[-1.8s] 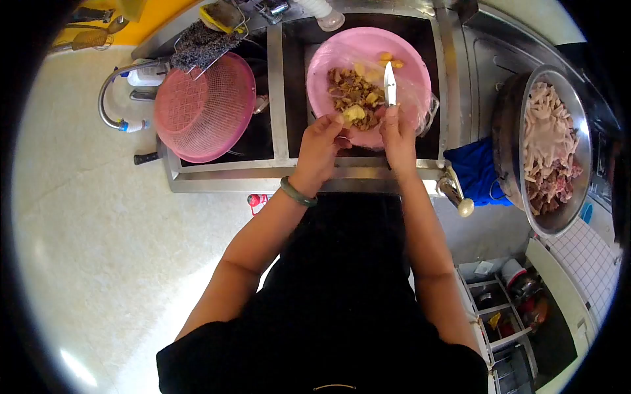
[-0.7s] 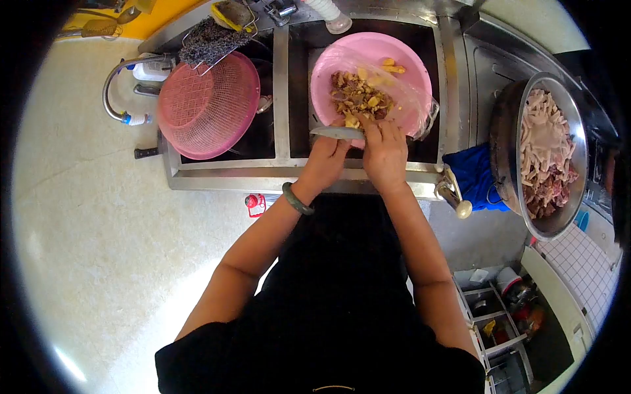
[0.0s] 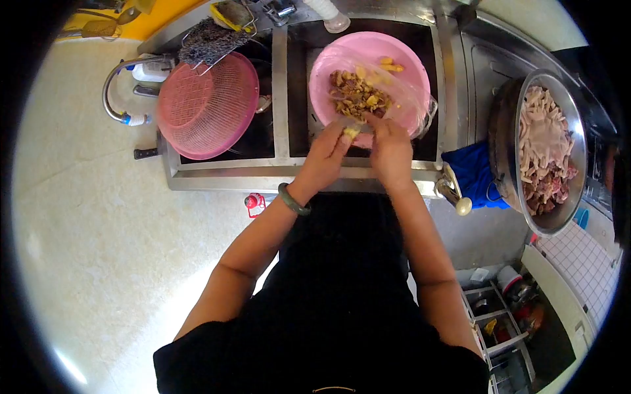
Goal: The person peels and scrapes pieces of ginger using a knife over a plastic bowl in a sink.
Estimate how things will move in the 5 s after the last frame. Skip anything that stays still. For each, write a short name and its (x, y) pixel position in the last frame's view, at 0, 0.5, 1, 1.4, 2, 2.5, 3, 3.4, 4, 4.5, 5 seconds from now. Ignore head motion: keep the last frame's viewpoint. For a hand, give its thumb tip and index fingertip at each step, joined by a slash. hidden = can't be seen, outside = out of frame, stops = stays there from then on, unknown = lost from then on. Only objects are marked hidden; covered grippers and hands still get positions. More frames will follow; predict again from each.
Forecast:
small kitchen knife: (355, 125) (345, 126) (331, 133) (337, 131) (340, 125) (354, 124) (349, 121) (344, 126) (375, 114) (344, 124) (364, 105)
yellow piece of ginger: (351, 131) (351, 126) (346, 123) (345, 124) (351, 120) (356, 122) (358, 119) (357, 120) (357, 128) (356, 122) (348, 133)
left hand: (350, 137)/(355, 132) (347, 133)/(351, 127) (342, 135)/(347, 122) (341, 136)/(346, 123) (345, 131)/(349, 121) (351, 127)/(359, 127) (351, 128)/(359, 121) (351, 127)/(356, 113) (350, 124)/(361, 125) (349, 128)/(358, 130) (337, 121)/(355, 122)
right hand: (377, 135)/(371, 116) (375, 136)/(368, 117) (363, 139)/(361, 118) (363, 140)/(359, 118) (369, 139)/(366, 121) (379, 138)/(371, 119) (376, 135)/(372, 116) (372, 139)/(369, 118) (395, 136)/(390, 118) (372, 137)/(369, 110) (368, 130)/(367, 111)

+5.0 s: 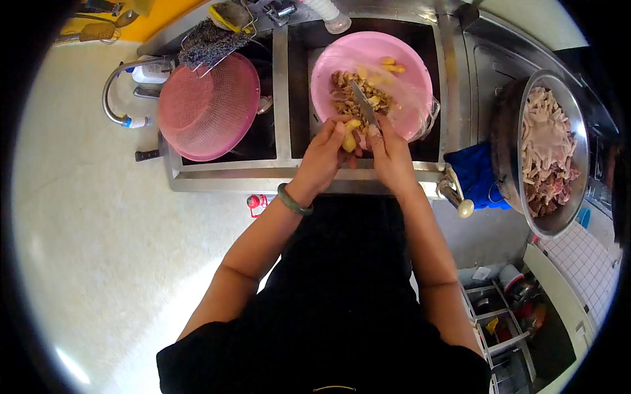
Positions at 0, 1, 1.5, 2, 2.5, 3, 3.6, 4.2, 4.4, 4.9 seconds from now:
small kitchen knife: (366, 107) (343, 127) (363, 109) (358, 125) (357, 123) (346, 127) (356, 125) (356, 120) (351, 128) (361, 126)
yellow piece of ginger: (350, 136) (345, 134) (356, 134) (354, 138) (351, 137) (349, 137) (352, 144) (343, 148) stops
left hand: (339, 124)/(356, 124) (352, 143)/(357, 127) (357, 143)/(359, 124) (351, 137)/(354, 127) (345, 136)/(351, 129) (340, 135)/(351, 126) (339, 143)/(353, 136) (342, 136)/(351, 143) stops
right hand: (369, 132)/(369, 113) (363, 144)/(358, 124) (377, 135)/(377, 114) (373, 140)/(365, 114) (371, 141)/(363, 117) (368, 145)/(362, 122) (370, 143)/(364, 117) (373, 142)/(369, 121) (369, 143)/(366, 126) (373, 139)/(371, 124)

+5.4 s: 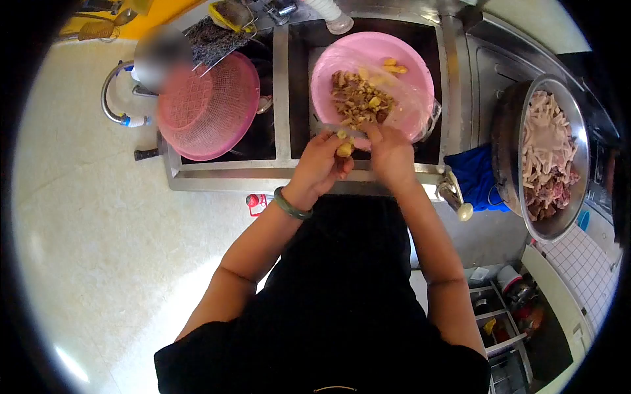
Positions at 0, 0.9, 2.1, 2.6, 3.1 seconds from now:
small kitchen knife: (346, 131) (355, 127) (353, 118) (389, 117) (393, 136)
yellow piece of ginger: (344, 147) (338, 145) (344, 141) (348, 83) hidden
left hand: (344, 133)/(350, 136) (336, 132)/(344, 140) (341, 146)/(340, 140) (342, 88)/(340, 82) (363, 77)/(361, 68)
right hand: (376, 140)/(368, 121) (373, 142)/(365, 119) (359, 139)/(361, 132) (379, 134)/(378, 143) (389, 148)/(379, 162)

